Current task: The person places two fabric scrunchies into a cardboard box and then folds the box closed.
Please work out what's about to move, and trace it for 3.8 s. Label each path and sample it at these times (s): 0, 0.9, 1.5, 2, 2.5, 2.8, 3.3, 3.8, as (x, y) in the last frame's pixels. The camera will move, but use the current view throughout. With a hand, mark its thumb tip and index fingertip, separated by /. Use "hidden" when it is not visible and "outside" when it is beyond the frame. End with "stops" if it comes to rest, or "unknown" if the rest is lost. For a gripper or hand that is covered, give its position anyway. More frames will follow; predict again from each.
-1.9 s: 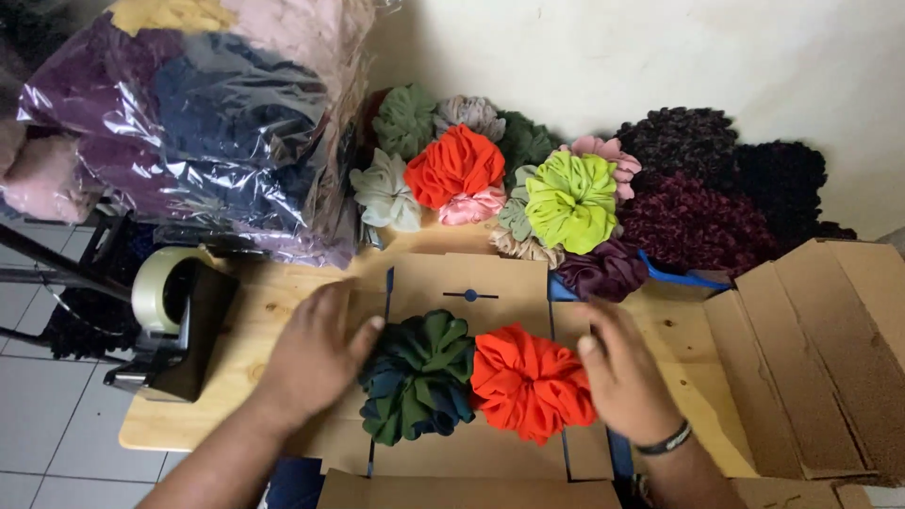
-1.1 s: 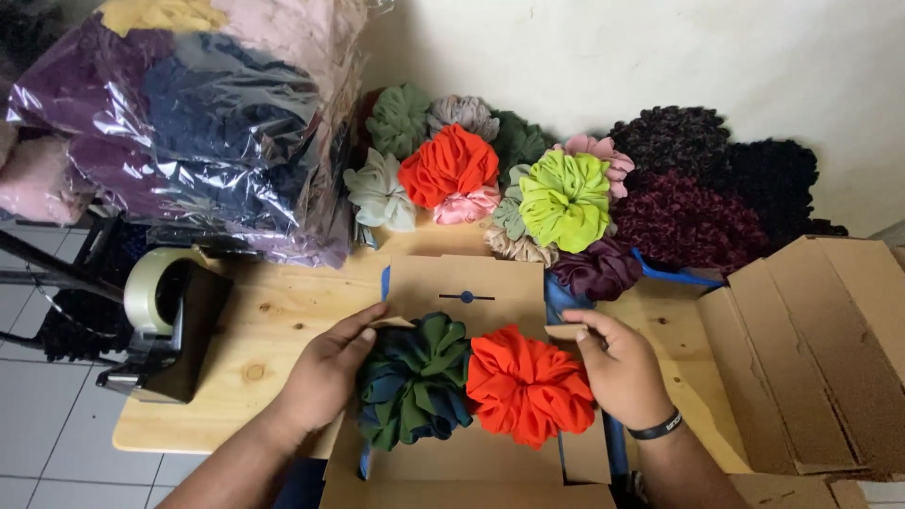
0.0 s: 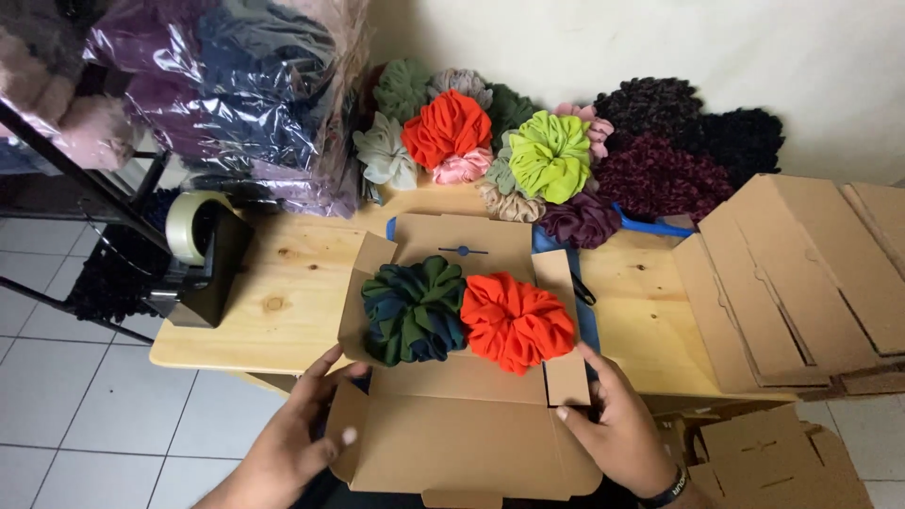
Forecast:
brown cardboard mailer box: (458, 346) (458, 337) (452, 326) (459, 332) (456, 313) (459, 309) (462, 305) (456, 316)
red-orange scrunchie: (518, 321) (507, 322) (500, 320) (502, 323) (501, 307) (503, 308) (506, 300) (521, 283)
left hand: (347, 429)/(339, 350) (348, 321)/(348, 292) (361, 275)/(351, 253) (391, 274)/(393, 274) (367, 246)/(381, 235) (375, 239)/(378, 224) (386, 238)/(397, 243) (403, 242)/(408, 235)
right hand: (564, 408)/(582, 341) (558, 326)/(561, 286) (541, 303)/(552, 270) (539, 287)/(516, 261) (538, 247)/(516, 249) (536, 241)/(534, 228) (536, 238)/(518, 240) (446, 338)/(432, 303)

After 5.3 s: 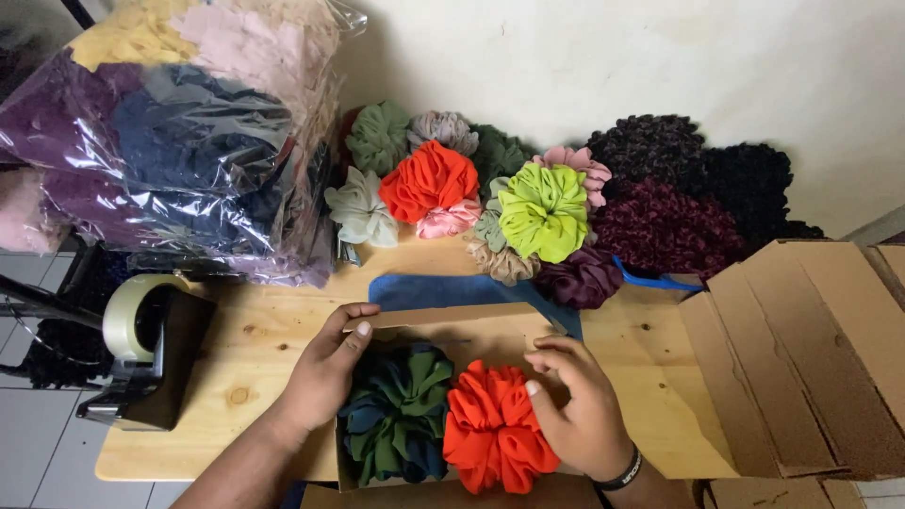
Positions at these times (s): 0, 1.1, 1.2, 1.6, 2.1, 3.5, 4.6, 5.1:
brown cardboard mailer box: (452, 413) (450, 409) (450, 410) (446, 412) (450, 414) (452, 431) (449, 438) (449, 438)
dark green and navy scrunchie: (397, 413) (397, 413) (397, 413) (397, 413) (397, 413) (397, 413) (413, 395) (402, 398)
red-orange scrunchie: (496, 427) (496, 427) (496, 427) (496, 427) (496, 427) (496, 427) (483, 395) (496, 395)
left hand: (365, 323)/(380, 312) (370, 328)/(378, 312) (373, 330)/(379, 314) (386, 371)/(360, 302) (373, 347)/(371, 324) (414, 344)/(416, 345) (413, 388)/(412, 369) (393, 469)/(418, 426)
right hand: (536, 376)/(531, 356) (513, 368)/(544, 307) (508, 371)/(540, 308) (499, 392)/(542, 302) (512, 359)/(516, 352) (472, 337)/(477, 344) (491, 379)/(499, 365) (527, 466)/(497, 451)

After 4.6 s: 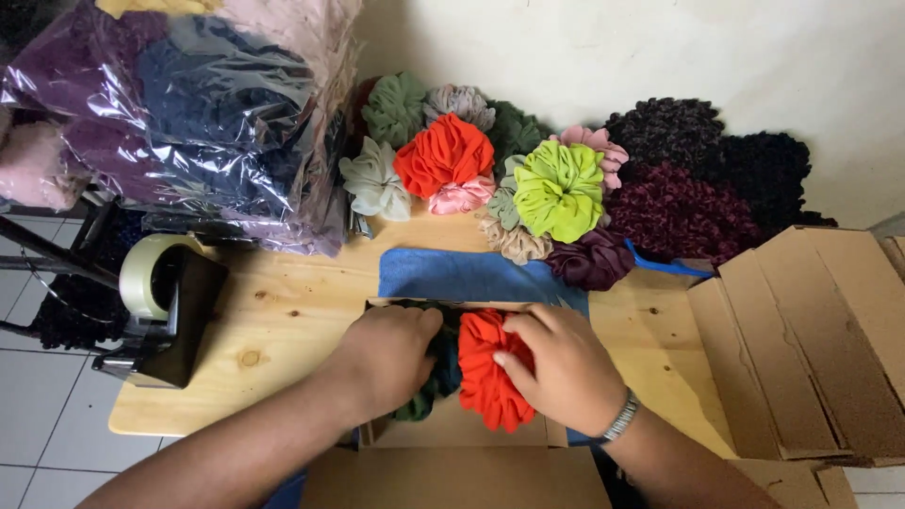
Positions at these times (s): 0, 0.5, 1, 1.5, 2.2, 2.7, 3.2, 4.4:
brown cardboard mailer box: (458, 407) (458, 407) (458, 408) (460, 399) (459, 401) (486, 377) (501, 369) (465, 362)
dark green and navy scrunchie: (424, 365) (416, 365) (416, 365) (419, 366) (414, 368) (439, 370) (464, 401) (509, 402)
red-orange scrunchie: (495, 366) (507, 369) (507, 369) (509, 364) (507, 364) (503, 311) (486, 306) (419, 392)
left hand: (424, 359)/(424, 341) (404, 432)/(430, 393) (373, 435)/(380, 338) (392, 405)/(383, 319) (390, 324)/(389, 309) (376, 359)/(393, 347) (412, 394)/(409, 370) (416, 353)/(425, 335)
right hand: (503, 353)/(511, 339) (536, 436)/(507, 421) (596, 421)/(563, 384) (523, 399)/(544, 311) (565, 503)/(551, 465) (540, 441)/(565, 426) (583, 429)/(577, 376) (542, 326)/(511, 281)

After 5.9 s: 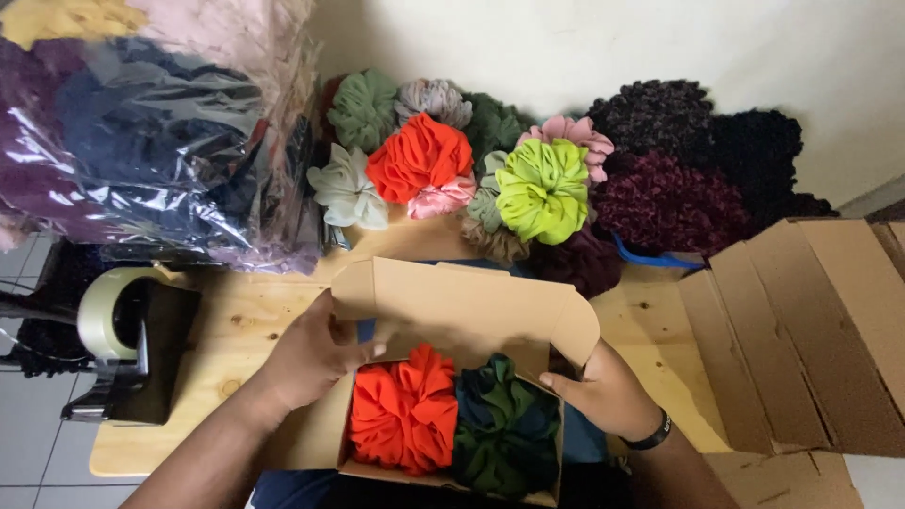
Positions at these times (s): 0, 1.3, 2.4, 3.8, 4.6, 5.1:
brown cardboard mailer box: (458, 375) (451, 419) (455, 401) (454, 421) stops
red-orange scrunchie: (404, 410) (398, 426) stops
left hand: (382, 348)/(358, 318) (341, 431)/(360, 346) (339, 387)/(363, 357) (332, 423)/(352, 364) (323, 414)/(350, 362) (337, 399)/(360, 369)
right hand: (539, 369)/(539, 306) (599, 373)/(553, 337) (585, 387)/(561, 388) (577, 428)/(539, 357) (587, 394)/(542, 359) (585, 386)/(547, 357)

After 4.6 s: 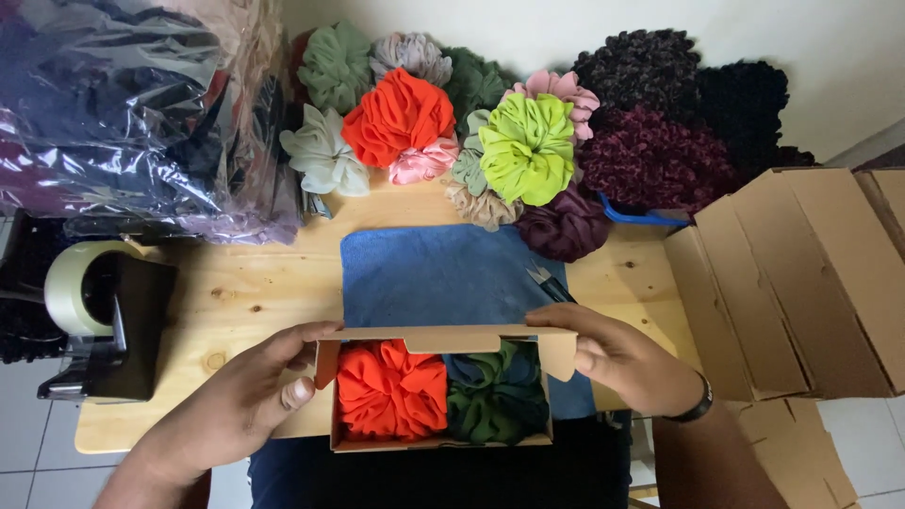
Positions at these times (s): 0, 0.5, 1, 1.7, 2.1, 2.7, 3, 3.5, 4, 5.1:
brown cardboard mailer box: (443, 385) (442, 382) (445, 388) (440, 393) (439, 296) (441, 285) stops
left hand: (309, 379)/(335, 329) (322, 363)/(346, 335) (324, 452)/(333, 357) (367, 462)/(351, 389) (379, 373)/(369, 292) (415, 338)/(420, 272) (416, 339)/(422, 268) (415, 337)/(426, 268) (417, 332)/(428, 270) (422, 324)/(434, 289)
right hand: (574, 348)/(528, 317) (571, 340)/(533, 315) (563, 429)/(530, 381) (529, 458)/(541, 394) (513, 333)/(514, 281) (476, 316)/(474, 274) (476, 318)/(470, 275) (477, 315)/(458, 273) (478, 310)/(460, 283) (456, 309)/(461, 296)

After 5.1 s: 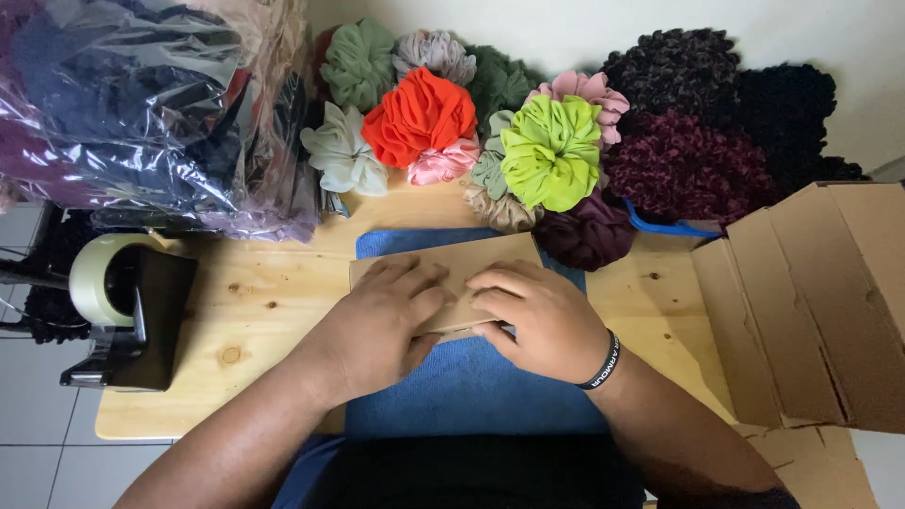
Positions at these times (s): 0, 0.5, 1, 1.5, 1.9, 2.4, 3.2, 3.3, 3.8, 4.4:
right hand: (468, 321)/(475, 308) (475, 322)/(476, 311) (467, 351)/(470, 336) (475, 380)/(454, 328) (472, 382)/(459, 329) (470, 382)/(459, 339) (470, 376)/(459, 332) (471, 375)/(459, 333) (473, 376)/(459, 339) (473, 375)/(460, 330)

